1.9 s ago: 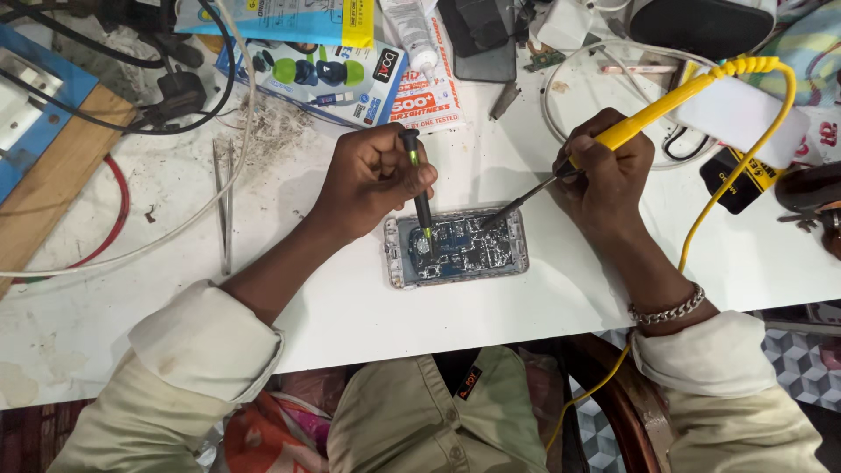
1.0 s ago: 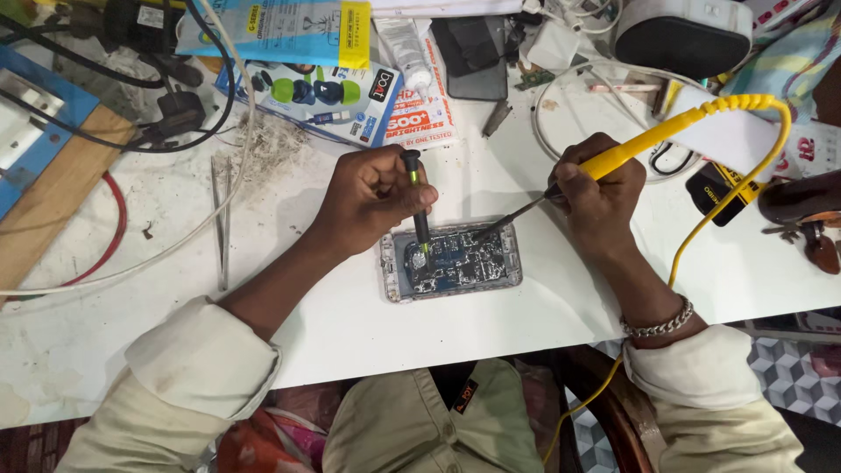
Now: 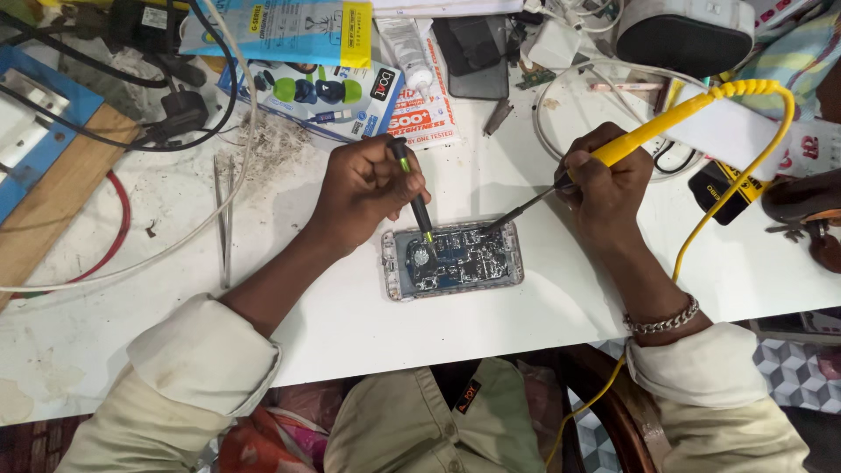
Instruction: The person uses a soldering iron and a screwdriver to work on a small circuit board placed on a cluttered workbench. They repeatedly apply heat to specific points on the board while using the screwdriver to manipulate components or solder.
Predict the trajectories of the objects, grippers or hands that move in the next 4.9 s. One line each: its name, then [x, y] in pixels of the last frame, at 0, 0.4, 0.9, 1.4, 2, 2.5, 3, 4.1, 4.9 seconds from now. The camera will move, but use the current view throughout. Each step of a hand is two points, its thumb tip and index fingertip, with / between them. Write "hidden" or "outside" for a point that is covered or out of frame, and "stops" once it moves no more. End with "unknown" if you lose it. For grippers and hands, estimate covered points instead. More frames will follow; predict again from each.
yellow soldering iron: [619, 148] [617, 151] [620, 153] [626, 152] [666, 146] [686, 146] [687, 149] [617, 147] [603, 158]
black and green screwdriver: [414, 193] [411, 181] [404, 177] [391, 172] [379, 148] [344, 157] [320, 155] [372, 157] [422, 192]
left hand: [421, 180]/[413, 176] [405, 159]/[402, 166] [384, 144]/[392, 154] [363, 127]/[382, 146] [359, 123]/[366, 123] [315, 105]/[337, 131] [288, 122]/[318, 160] [314, 120]/[355, 86] [435, 224]/[428, 186]
right hand: [577, 154]/[579, 160] [577, 160]/[582, 164] [590, 156]/[586, 165] [602, 154]/[602, 166] [643, 149]/[636, 155] [659, 145]/[659, 154] [664, 151]/[662, 160] [667, 122]/[604, 144] [632, 131]/[587, 160]

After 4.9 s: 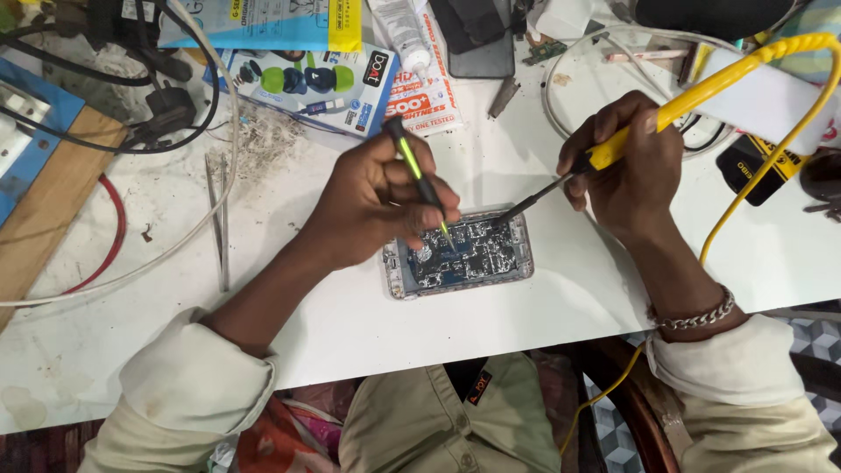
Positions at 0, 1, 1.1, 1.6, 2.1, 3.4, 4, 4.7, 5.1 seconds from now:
black and green screwdriver: [422, 183] [425, 204] [425, 204] [428, 204] [429, 203] [435, 209] stops
left hand: [437, 217]/[429, 175] [439, 242]/[434, 209] [438, 241]/[435, 208] [438, 240]/[437, 208] [440, 240]/[440, 208] [446, 248]/[441, 219] stops
right hand: [661, 107]/[607, 141] [618, 118]/[599, 135] [620, 118]/[599, 143] [621, 116]/[602, 143] [619, 120]/[605, 138] [613, 128]/[602, 152] [608, 133]/[603, 149] [615, 127]/[610, 144] [616, 129]/[606, 149]

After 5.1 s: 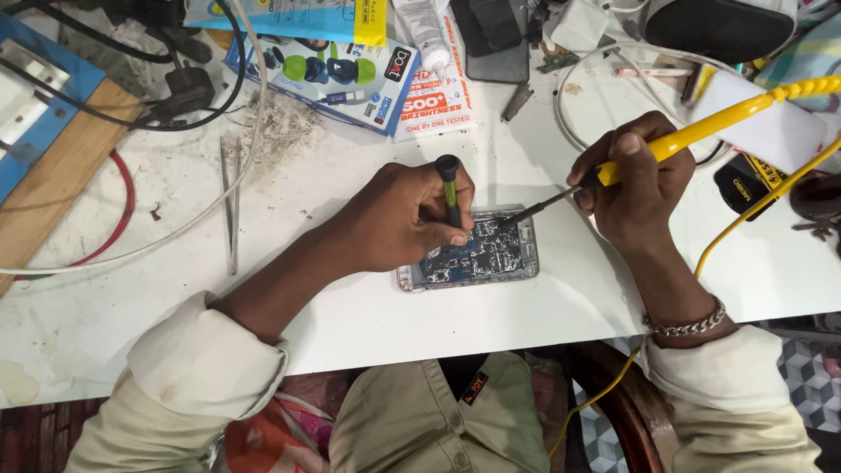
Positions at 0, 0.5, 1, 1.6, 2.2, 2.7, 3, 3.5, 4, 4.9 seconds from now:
yellow soldering iron: [643, 156] [643, 156] [644, 156] [663, 150] [656, 147] [655, 149] [653, 152] [651, 151] [650, 151] [658, 146]
black and green screwdriver: [452, 204] [451, 203] [451, 202] [455, 200] [448, 191] [448, 188] [447, 189] [448, 186] [445, 183] [447, 195]
left hand: [457, 240]/[458, 209] [460, 241]/[458, 210] [459, 241]/[459, 210] [470, 237]/[466, 209] [468, 230]/[460, 195] [468, 231]/[457, 195] [467, 231]/[457, 190] [469, 229]/[455, 190] [463, 224]/[454, 188] [465, 233]/[451, 197]

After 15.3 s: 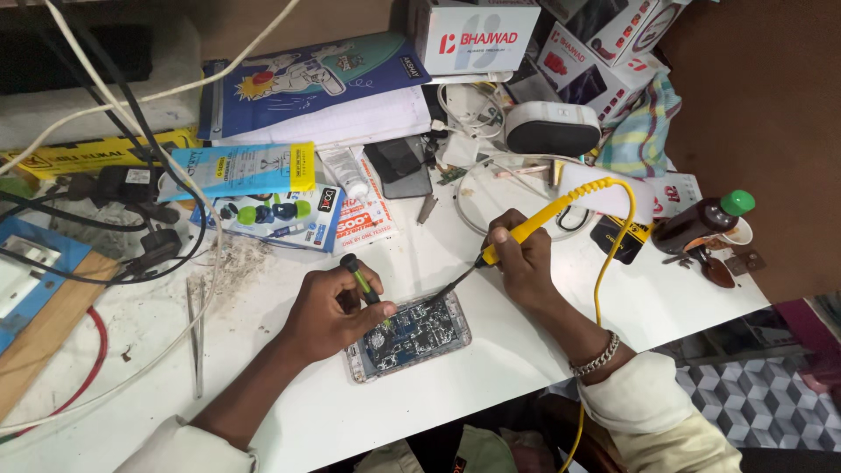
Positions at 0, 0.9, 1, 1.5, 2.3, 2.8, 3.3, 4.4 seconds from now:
black and green screwdriver: [367, 292] [366, 288] [366, 287] [366, 292] [339, 266] [336, 270] [352, 291] [308, 258]
left hand: [392, 311]/[377, 303] [390, 307]/[376, 299] [389, 304]/[375, 297] [388, 302]/[374, 301] [312, 264]/[336, 261] [314, 259]/[334, 257] [345, 276]/[359, 283] [283, 242]/[321, 259]
right hand: [499, 228]/[493, 245] [500, 233]/[497, 250] [500, 233]/[496, 248] [501, 236]/[498, 250] [509, 238]/[502, 253] [511, 234]/[500, 243] [520, 231]/[509, 241] [519, 238]/[508, 247]

